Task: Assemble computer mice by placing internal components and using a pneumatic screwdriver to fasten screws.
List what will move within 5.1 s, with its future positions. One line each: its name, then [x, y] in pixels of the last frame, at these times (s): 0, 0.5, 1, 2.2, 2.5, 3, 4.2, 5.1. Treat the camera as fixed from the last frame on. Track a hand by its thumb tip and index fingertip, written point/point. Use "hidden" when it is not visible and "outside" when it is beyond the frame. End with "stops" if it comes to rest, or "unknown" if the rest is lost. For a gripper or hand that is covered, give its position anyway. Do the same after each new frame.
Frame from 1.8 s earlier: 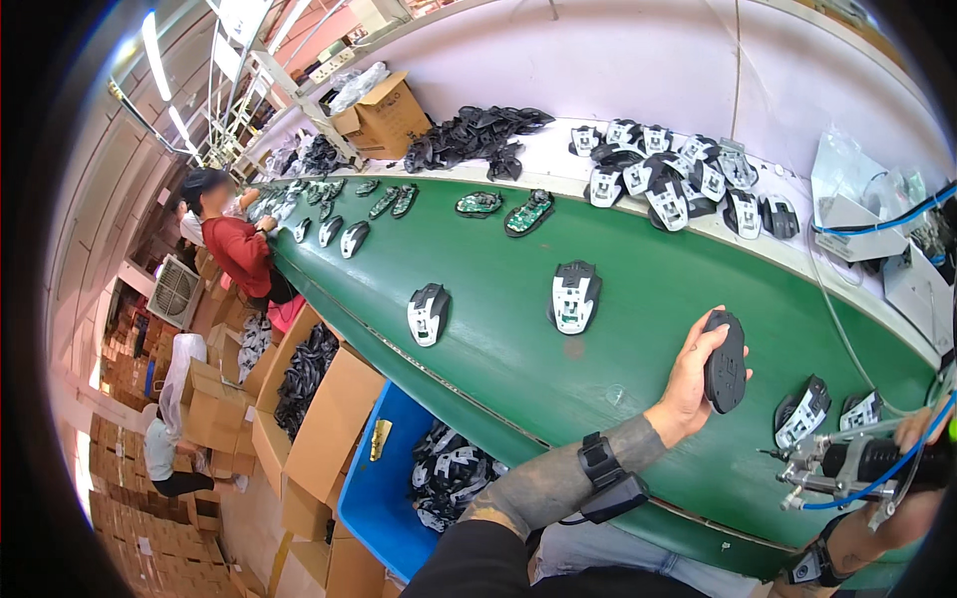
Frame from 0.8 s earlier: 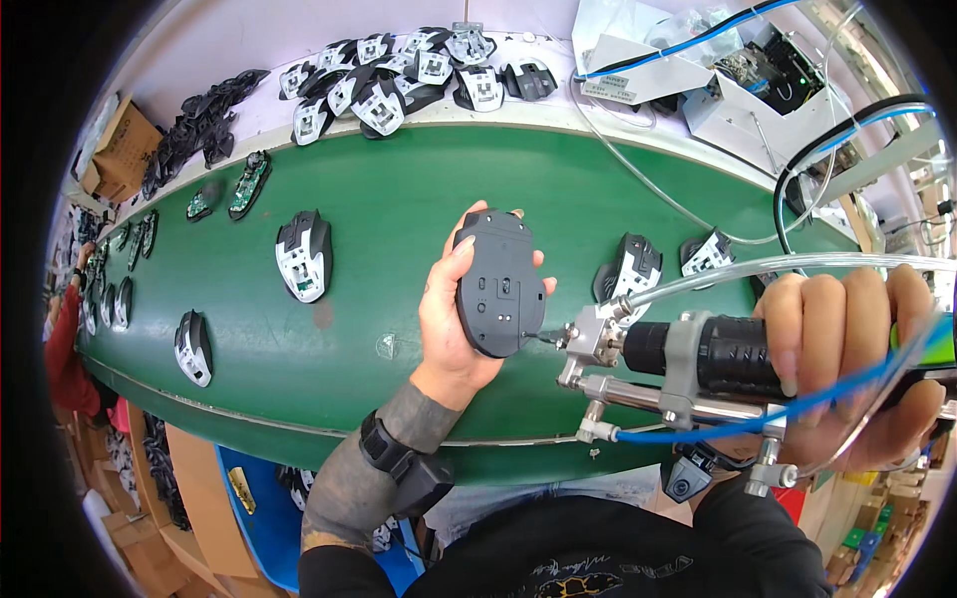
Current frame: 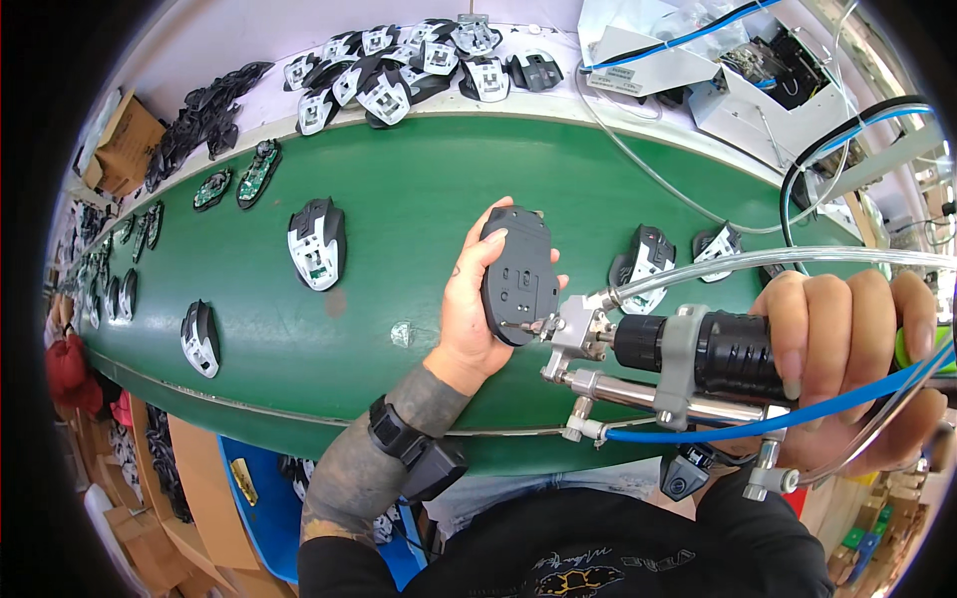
pneumatic screwdriver: [728, 353] [791, 327] [812, 297] [799, 282] [799, 276] [804, 305] [800, 335] [799, 332]
black and white mouse: [517, 275] [651, 275] stops
black and white mouse: [316, 242] [378, 244] [498, 252] [527, 274] [542, 280] [520, 265] [463, 232] [493, 233]
left hand: [494, 234]/[514, 204] [380, 199]/[339, 168] [458, 208]/[499, 177] [494, 240]/[518, 198] [507, 249]/[534, 202] [497, 229]/[510, 198] [443, 204]/[456, 182] [523, 262]/[513, 210]

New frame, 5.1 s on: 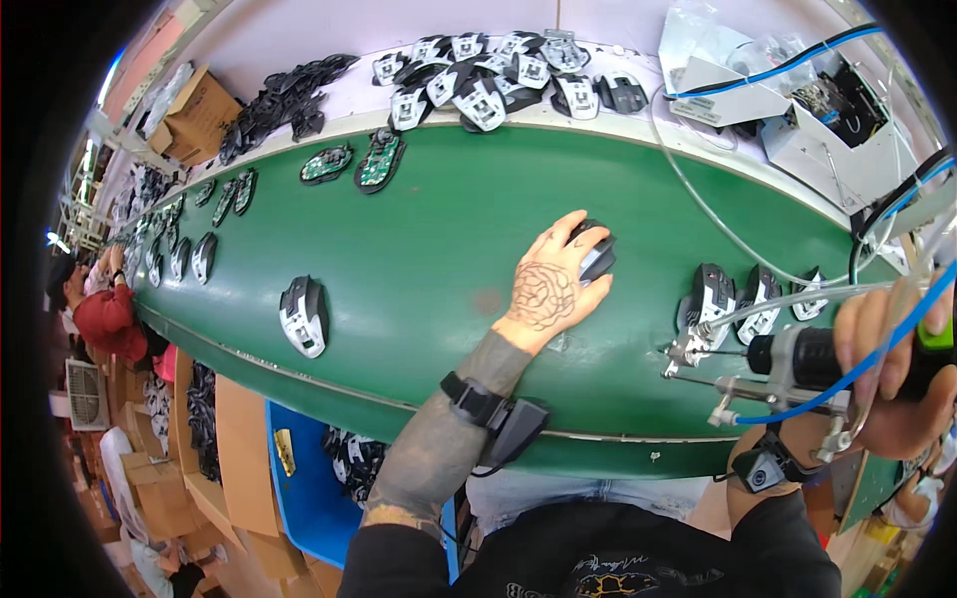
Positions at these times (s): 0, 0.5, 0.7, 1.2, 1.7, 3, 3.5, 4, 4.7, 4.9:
pneumatic screwdriver: [822, 359] [863, 344] [888, 328] [891, 315] [886, 315] [865, 325] [857, 310] [854, 318] [824, 371] [821, 374]
black and white mouse: [589, 251] [694, 276] stops
black and white mouse shell: [304, 315] [326, 272] [333, 259] [395, 159] [423, 186] [708, 276] [742, 279] [751, 268] [726, 267] [740, 268]
left hand: [605, 277]/[601, 229] [347, 287]/[315, 267] [349, 250]/[324, 223] [413, 171]/[395, 145] [441, 194]/[427, 165] [607, 266]/[617, 223] [594, 252]/[623, 219] [584, 243]/[613, 213] [582, 240]/[600, 212] [584, 241]/[601, 213]
right hand: [950, 380]/[927, 299] [955, 337]/[932, 285] [946, 316]/[918, 268] [938, 318]/[910, 271] [949, 328]/[928, 273] unknown

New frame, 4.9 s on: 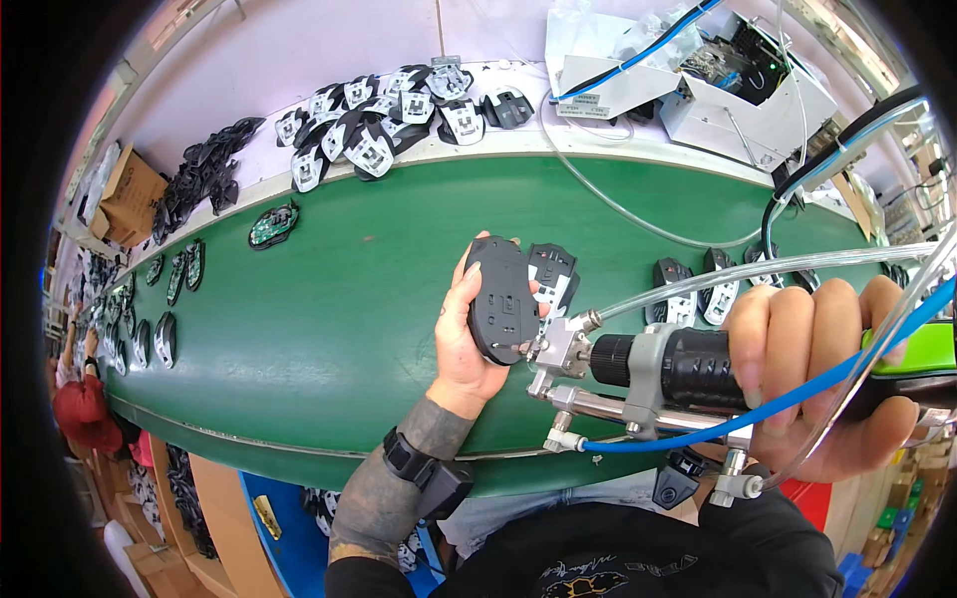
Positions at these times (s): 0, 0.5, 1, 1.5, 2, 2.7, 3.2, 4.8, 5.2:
pneumatic screwdriver: [706, 368] [739, 357] [699, 342] [762, 331] [843, 329] [819, 300] [813, 305] [760, 274] [773, 285]
black and white mouse shell: [501, 299] [460, 288] [482, 289] [471, 277] [495, 280] stops
black and white mouse shell: [369, 149] [369, 149] [365, 149] [360, 149] [356, 148] [285, 205] [297, 234] [318, 268] [318, 268]
black and white mouse shell: [309, 167] [309, 167] [309, 167] [309, 167] [309, 167] [309, 167] [309, 167] [286, 162] [238, 213]
left hand: [471, 269]/[490, 236] [440, 259]/[453, 233] [439, 268]/[468, 233] [500, 285]/[480, 244] [394, 138]/[333, 163] [285, 227]/[287, 171] [311, 255]/[309, 192] [318, 165]/[288, 148] [259, 214]/[233, 199]
right hand: [912, 430]/[884, 338] [929, 425]/[908, 325] [901, 404]/[870, 302] [926, 331]/[890, 247] [872, 314]/[843, 246] [893, 288]/[849, 230] [897, 289]/[854, 230] [892, 269]/[854, 215] [889, 275]/[859, 226]

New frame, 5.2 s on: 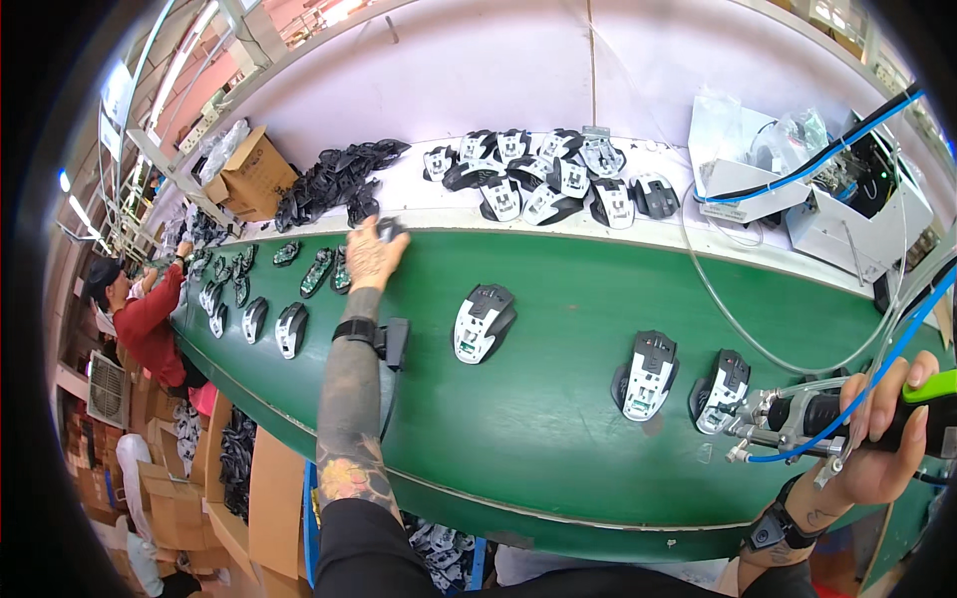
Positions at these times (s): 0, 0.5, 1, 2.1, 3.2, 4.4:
pneumatic screwdriver: [845, 416] [840, 421] [849, 431] [844, 430] [840, 428] [798, 489]
black and white mouse shell: [483, 323] [483, 323] [483, 323] [681, 427] [679, 422] [647, 416]
black and white mouse shell: [384, 235] [365, 264] [390, 287] stops
left hand: [404, 241]/[379, 219] [376, 265]/[349, 246] [459, 283]/[431, 248] [660, 396]/[675, 358] [637, 388]/[656, 340] [609, 366]/[625, 326]

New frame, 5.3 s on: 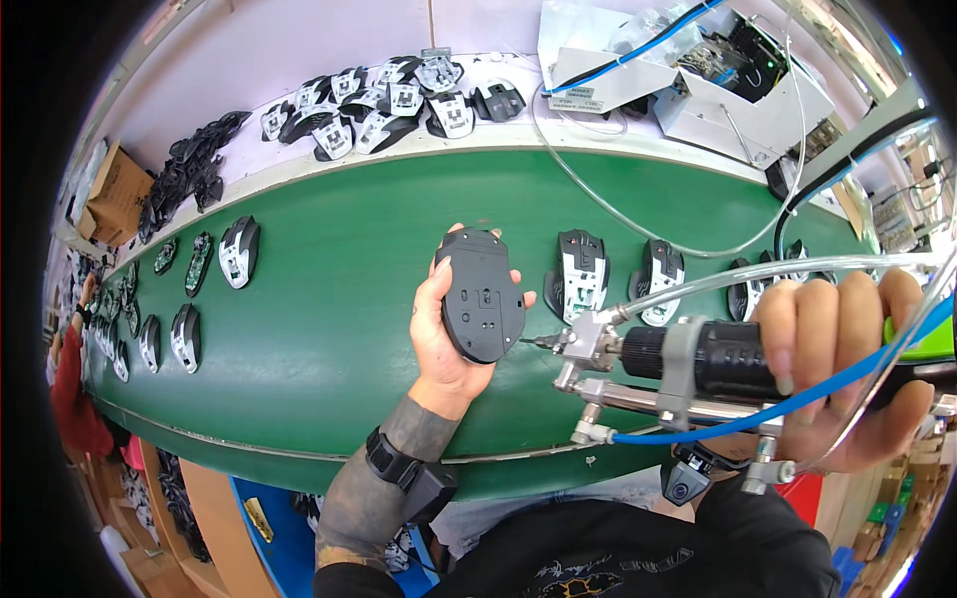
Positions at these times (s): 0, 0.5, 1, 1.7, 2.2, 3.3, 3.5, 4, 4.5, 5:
pneumatic screwdriver: [733, 357] [713, 362] [778, 385] [698, 396] [791, 346] [784, 322] [765, 318] [765, 324] [763, 300] [767, 298]
black and white mouse shell: [480, 295] [487, 302] [483, 294] [497, 316] [550, 262] stops
black and white mouse shell: [239, 251] [239, 251] [239, 251] [239, 251] [239, 251] [525, 330] [526, 340] [533, 344] [511, 330] [512, 331]
left hand: [444, 263]/[466, 226] [446, 267]/[475, 231] [457, 259]/[471, 235] [474, 280]/[490, 246] [307, 222]/[272, 203] [501, 298]/[522, 252] [505, 313]/[532, 263] [506, 312]/[537, 262] [473, 297]/[506, 247] [476, 301]/[509, 244]
right hand: [924, 418]/[904, 325] [913, 422]/[890, 332] [939, 453]/[944, 359] [917, 476]/[889, 383] [928, 396]/[836, 194] [947, 413]/[942, 293] [945, 415]/[934, 281] [929, 435]/[937, 300] [942, 379]/[930, 267] [939, 373]/[929, 261]

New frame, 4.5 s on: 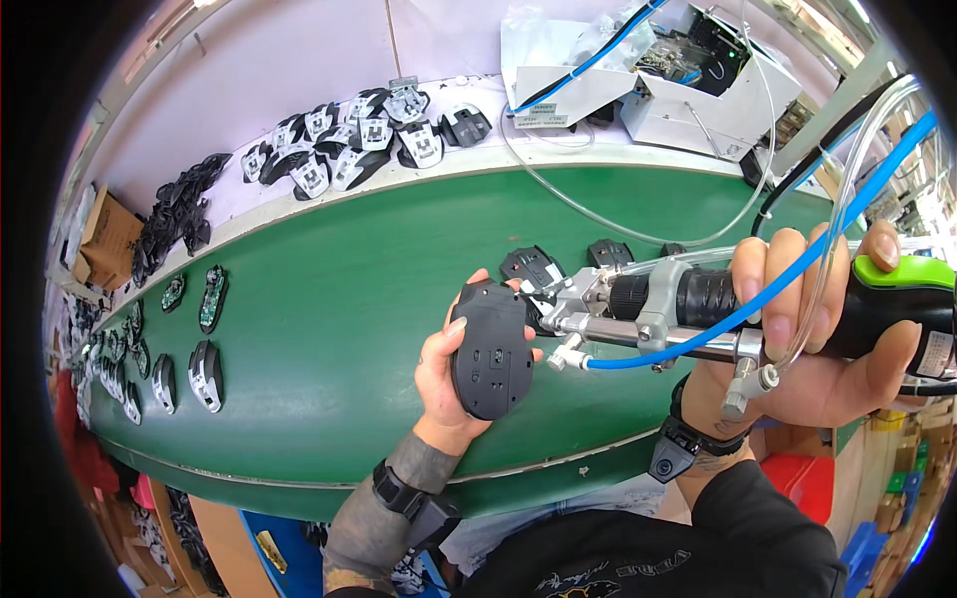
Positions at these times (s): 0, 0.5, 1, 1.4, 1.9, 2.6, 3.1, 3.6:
pneumatic screwdriver: [713, 298] [717, 296] [717, 295] [688, 361] [667, 390] [676, 422] [644, 432] [703, 348]
black and white mouse shell: [490, 348] [492, 349] [493, 350] [453, 327] [450, 332] [469, 336] [466, 345] [454, 304]
mouse base with circuit board: [490, 348] [492, 349] [494, 351] [457, 326] [455, 330] [474, 333] [473, 342] hidden
left hand: [456, 320]/[485, 270] [458, 324]/[487, 268] [456, 320]/[486, 264] [435, 307]/[439, 253] [428, 313]/[435, 255] [452, 314]/[460, 263] [453, 319]/[459, 269] [492, 321]/[472, 276]
right hand: [916, 350]/[887, 240] [912, 344]/[885, 234] [920, 335]/[885, 228] [925, 405]/[887, 270] [910, 454]/[877, 308] [929, 486]/[911, 362] [907, 523]/[896, 379] [922, 330]/[815, 165]

